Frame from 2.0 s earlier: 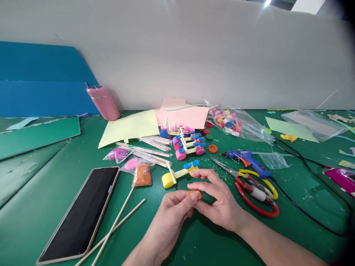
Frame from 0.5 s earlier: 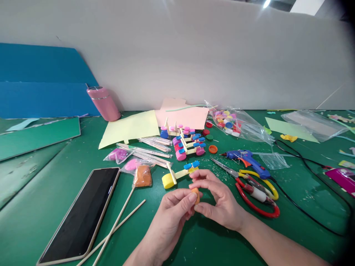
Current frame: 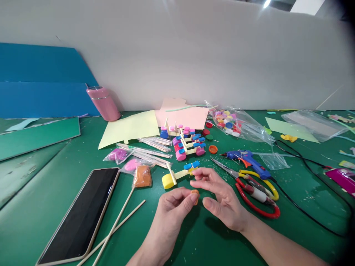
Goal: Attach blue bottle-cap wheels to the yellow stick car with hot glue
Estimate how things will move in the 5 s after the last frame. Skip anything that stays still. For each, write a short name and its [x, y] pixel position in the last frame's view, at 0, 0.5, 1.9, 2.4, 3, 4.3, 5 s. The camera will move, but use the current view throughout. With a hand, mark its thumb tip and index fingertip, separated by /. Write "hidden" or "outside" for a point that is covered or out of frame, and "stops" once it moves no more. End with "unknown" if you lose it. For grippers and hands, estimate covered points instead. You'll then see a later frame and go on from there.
left hand: [198, 194]/[200, 204] [196, 193]/[198, 199] [199, 196]/[200, 202] [200, 196]/[201, 200] [200, 199]/[201, 205] [202, 196]/[203, 208] [205, 199]/[201, 215]
right hand: [204, 204]/[190, 187] [205, 207]/[190, 180] [197, 193]/[193, 193] [197, 189]/[195, 192] [197, 190]/[196, 195] [198, 216]/[192, 199] [202, 213]/[197, 195]

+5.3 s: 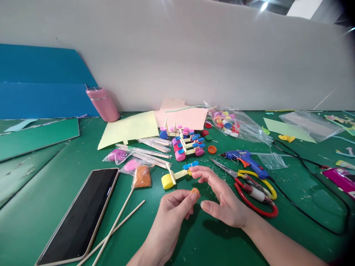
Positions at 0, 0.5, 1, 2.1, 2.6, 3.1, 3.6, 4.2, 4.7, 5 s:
left hand: [198, 193]/[200, 204] [191, 188]/[196, 206] [200, 195]/[203, 205] [193, 190]/[198, 204] [199, 194]/[202, 207] [197, 192]/[200, 203] [199, 195]/[203, 201] [199, 195]/[202, 204] [194, 189]/[199, 199] [190, 188]/[194, 207]
right hand: [200, 206]/[193, 180] [193, 206]/[187, 185] [192, 212]/[186, 195] [191, 210]/[186, 193] [193, 208]/[187, 191] [192, 209]/[186, 190] [193, 222]/[185, 192] [200, 207]/[189, 188] [192, 206]/[188, 185] [201, 199]/[188, 189]

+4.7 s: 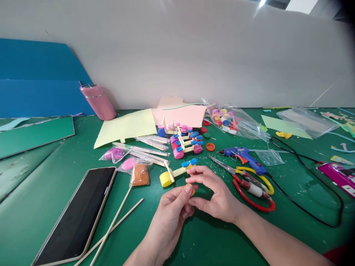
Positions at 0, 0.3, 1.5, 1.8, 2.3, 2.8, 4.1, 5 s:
small orange clay piece: [192, 191] [194, 191] [197, 196] [197, 196] [197, 193] [196, 193] [190, 194] [196, 191]
left hand: [193, 186]/[198, 196] [188, 185]/[192, 204] [199, 195]/[200, 212] [199, 194]/[202, 206] [196, 190]/[199, 206] [194, 191]/[196, 206] [197, 191]/[199, 201] [191, 186]/[194, 207]
right hand: [190, 203]/[186, 183] [199, 196]/[187, 186] [191, 206]/[187, 196] [191, 207]/[184, 196] [191, 205]/[186, 191] [191, 207]/[185, 188] [189, 205]/[183, 191] [193, 198]/[188, 186]

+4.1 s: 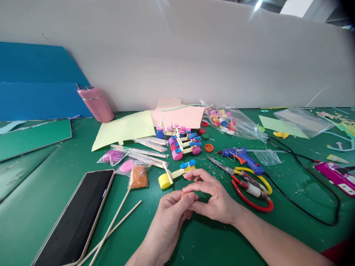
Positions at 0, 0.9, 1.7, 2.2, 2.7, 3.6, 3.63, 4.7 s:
small orange clay piece: [189, 196] [195, 192] [194, 192] [195, 192] [194, 193] [194, 190] [194, 190] [195, 196]
left hand: [195, 193]/[198, 202] [190, 187]/[193, 208] [190, 186]/[200, 193] [191, 188]/[198, 197] [191, 186]/[197, 192] [184, 185]/[195, 196] [186, 186]/[195, 196] [197, 195]/[203, 203]
right hand: [188, 206]/[182, 193] [192, 200]/[187, 187] [191, 203]/[187, 186] [190, 200]/[187, 187] [190, 201]/[186, 190] [190, 199]/[186, 187] [190, 199]/[186, 187] [191, 210]/[185, 197]

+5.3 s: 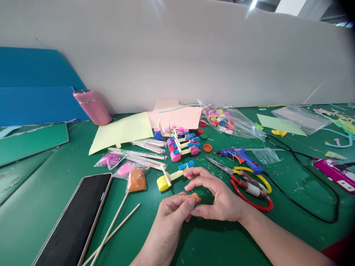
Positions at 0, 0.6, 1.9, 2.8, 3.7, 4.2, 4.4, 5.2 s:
left hand: [195, 199]/[200, 207] [194, 196]/[197, 207] [194, 194]/[197, 208] [192, 194]/[196, 204] [189, 190]/[190, 206] [189, 192]/[192, 206] [192, 195]/[194, 207] [192, 194]/[194, 203]
right hand: [192, 217]/[186, 192] [195, 207]/[187, 190] [190, 208]/[182, 186] [191, 210]/[184, 186] [192, 204]/[187, 193] [199, 199]/[188, 187] [196, 204]/[186, 190] [195, 192]/[183, 183]

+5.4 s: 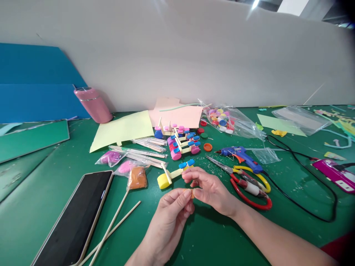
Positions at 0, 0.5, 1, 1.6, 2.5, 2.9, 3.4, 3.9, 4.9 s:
left hand: [192, 191]/[193, 200] [190, 189]/[193, 196] [186, 187]/[188, 208] [188, 188]/[192, 200] [191, 190]/[195, 205] [188, 191]/[196, 201] [188, 190]/[193, 198] [185, 185]/[193, 197] [184, 185]/[192, 198]
right hand: [193, 194]/[184, 180] [190, 205]/[184, 180] [191, 201]/[185, 185] [192, 198]/[186, 187] [191, 200]/[185, 188] [190, 201]/[186, 190] [191, 204]/[185, 183] [195, 196]/[191, 186] [196, 192]/[190, 185]

